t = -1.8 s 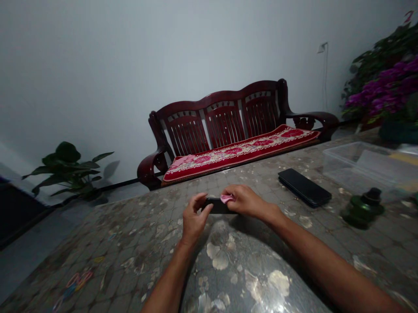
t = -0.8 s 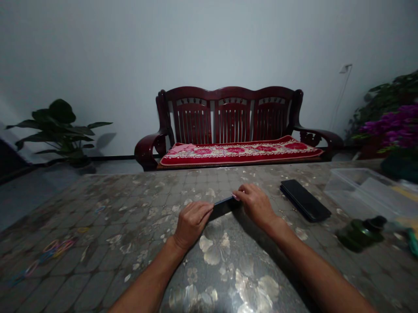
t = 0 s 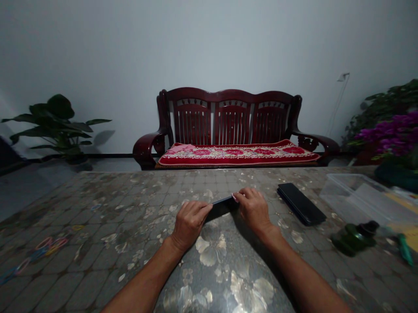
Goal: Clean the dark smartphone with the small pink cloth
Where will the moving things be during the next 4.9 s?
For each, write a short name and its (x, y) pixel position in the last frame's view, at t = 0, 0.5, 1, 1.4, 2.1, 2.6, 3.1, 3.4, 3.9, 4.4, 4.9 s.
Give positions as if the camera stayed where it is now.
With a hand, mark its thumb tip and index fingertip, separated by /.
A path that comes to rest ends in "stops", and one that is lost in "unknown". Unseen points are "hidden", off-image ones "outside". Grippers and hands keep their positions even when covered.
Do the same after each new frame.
dark smartphone: (220, 208) (222, 207) (218, 210) (224, 208) (230, 204) (214, 209) (219, 218) (221, 219) stops
small pink cloth: (235, 197) (238, 196) (223, 203) (245, 193) (243, 196) (237, 197) (225, 207) (225, 206) (224, 207) stops
left hand: (209, 210)/(213, 208) (209, 209)/(212, 208) (209, 211)/(213, 209) (209, 209)/(213, 207) (221, 204)/(222, 203) (209, 200)/(210, 200) (212, 214)/(213, 201) (213, 216)/(214, 204) (214, 217)/(215, 207) (213, 216)/(213, 209) (204, 212)/(219, 204)
right hand: (238, 199)/(232, 197) (240, 197)/(235, 196) (229, 205)/(223, 203) (247, 195)/(240, 197) (244, 200)/(238, 202) (244, 201)/(235, 197) (224, 207)/(223, 208) (225, 207)/(223, 208) (228, 210)/(223, 210) stops

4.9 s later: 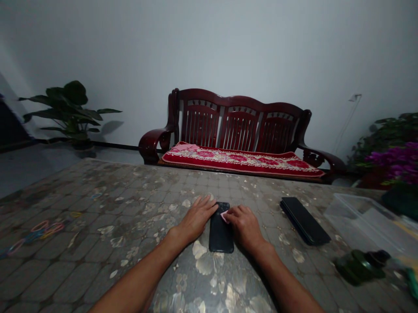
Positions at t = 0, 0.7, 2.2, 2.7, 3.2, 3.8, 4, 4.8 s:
small pink cloth: (225, 216) (227, 204) (215, 207) (217, 210) (216, 211) (214, 210) (218, 205) (217, 207)
left hand: (204, 215)/(220, 209) (204, 216)/(220, 210) (206, 215)/(214, 212) (211, 219)/(215, 212) (209, 222)/(211, 213) (208, 222)/(212, 214) (209, 220)/(210, 216) (205, 213)/(210, 210)
right hand: (227, 219)/(222, 218) (229, 207)/(225, 206) (219, 210)/(215, 209) (221, 212)/(216, 213) (220, 214)/(215, 214) (219, 213)/(213, 213) (219, 207)/(215, 207) (221, 211)/(216, 211)

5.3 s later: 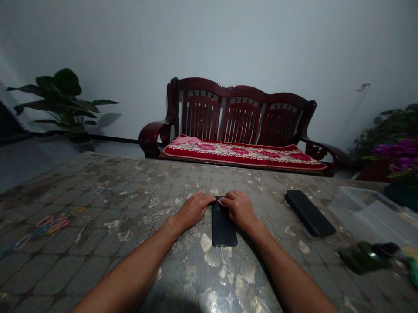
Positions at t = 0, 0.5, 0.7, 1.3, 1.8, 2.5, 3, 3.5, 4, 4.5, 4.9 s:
small pink cloth: (222, 202) (222, 202) (217, 209) (217, 211) (225, 204) (227, 206) (226, 210) (224, 217) (221, 212) (220, 208) (216, 216)
right hand: (225, 204)/(219, 204) (225, 204)/(219, 205) (223, 213)/(216, 213) (222, 214)/(216, 215) (228, 207)/(223, 208) (230, 207)/(226, 210) (232, 210)/(225, 212) (231, 217)/(224, 221) (227, 214)/(221, 217) (223, 209)/(219, 210) (223, 218)/(216, 219)

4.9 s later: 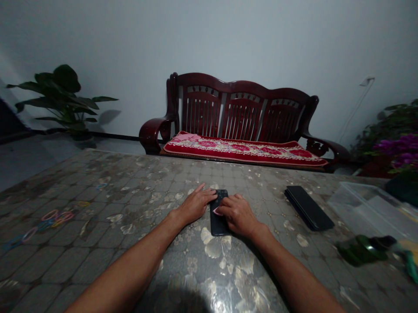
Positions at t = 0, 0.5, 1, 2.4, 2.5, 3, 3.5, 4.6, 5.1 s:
small pink cloth: (216, 210) (216, 213) (223, 207) (215, 224) (217, 219) (223, 221) (224, 222) (221, 218) (226, 216)
left hand: (204, 202)/(218, 199) (204, 202)/(218, 199) (204, 201)/(219, 197) (205, 201)/(218, 197) (204, 201)/(218, 197) (208, 202)/(218, 197) (215, 205)/(219, 197) (213, 201)/(218, 194) (213, 201)/(218, 195)
right hand: (223, 213)/(216, 213) (222, 216)/(215, 217) (228, 209)/(221, 210) (222, 227)/(216, 229) (224, 222)/(217, 223) (226, 219)/(223, 224) (229, 222)/(226, 226) (227, 221)/(221, 224) (230, 217)/(226, 221)

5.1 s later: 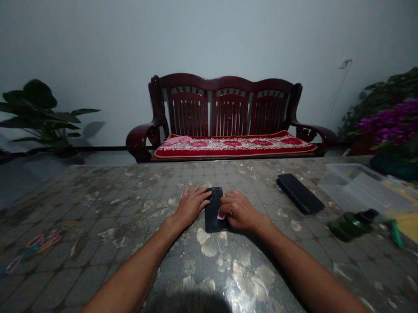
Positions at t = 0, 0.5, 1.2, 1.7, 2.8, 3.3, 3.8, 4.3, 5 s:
dark smartphone: (214, 210) (214, 210) (215, 210) (216, 209) (213, 204) (214, 193) (214, 195) (214, 198) (216, 202)
small pink cloth: (220, 214) (215, 222) (218, 209) (229, 199) (227, 203) (224, 190) (226, 182) (226, 182) (222, 191)
left hand: (207, 201)/(211, 193) (207, 201)/(211, 193) (207, 200)/(211, 193) (208, 201)/(207, 198) (219, 224)/(218, 201) (203, 212)/(213, 194) unknown
right hand: (224, 213)/(220, 218) (222, 221)/(216, 225) (223, 210)/(217, 212) (231, 200)/(230, 202) (230, 203)/(224, 202) (231, 192)/(223, 192) (226, 190)/(221, 189) (227, 188)/(221, 187) (226, 193)/(220, 194)

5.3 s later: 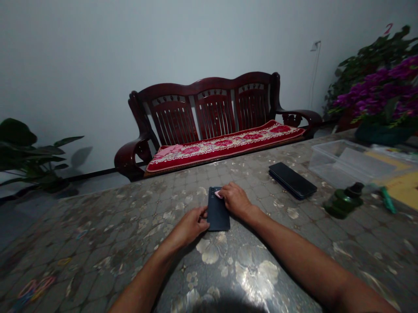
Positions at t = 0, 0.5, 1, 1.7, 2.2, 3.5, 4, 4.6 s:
left hand: (208, 227)/(215, 212) (211, 232)/(215, 210) (214, 233)/(217, 213) (227, 237)/(229, 231) (225, 237)/(229, 219) stops

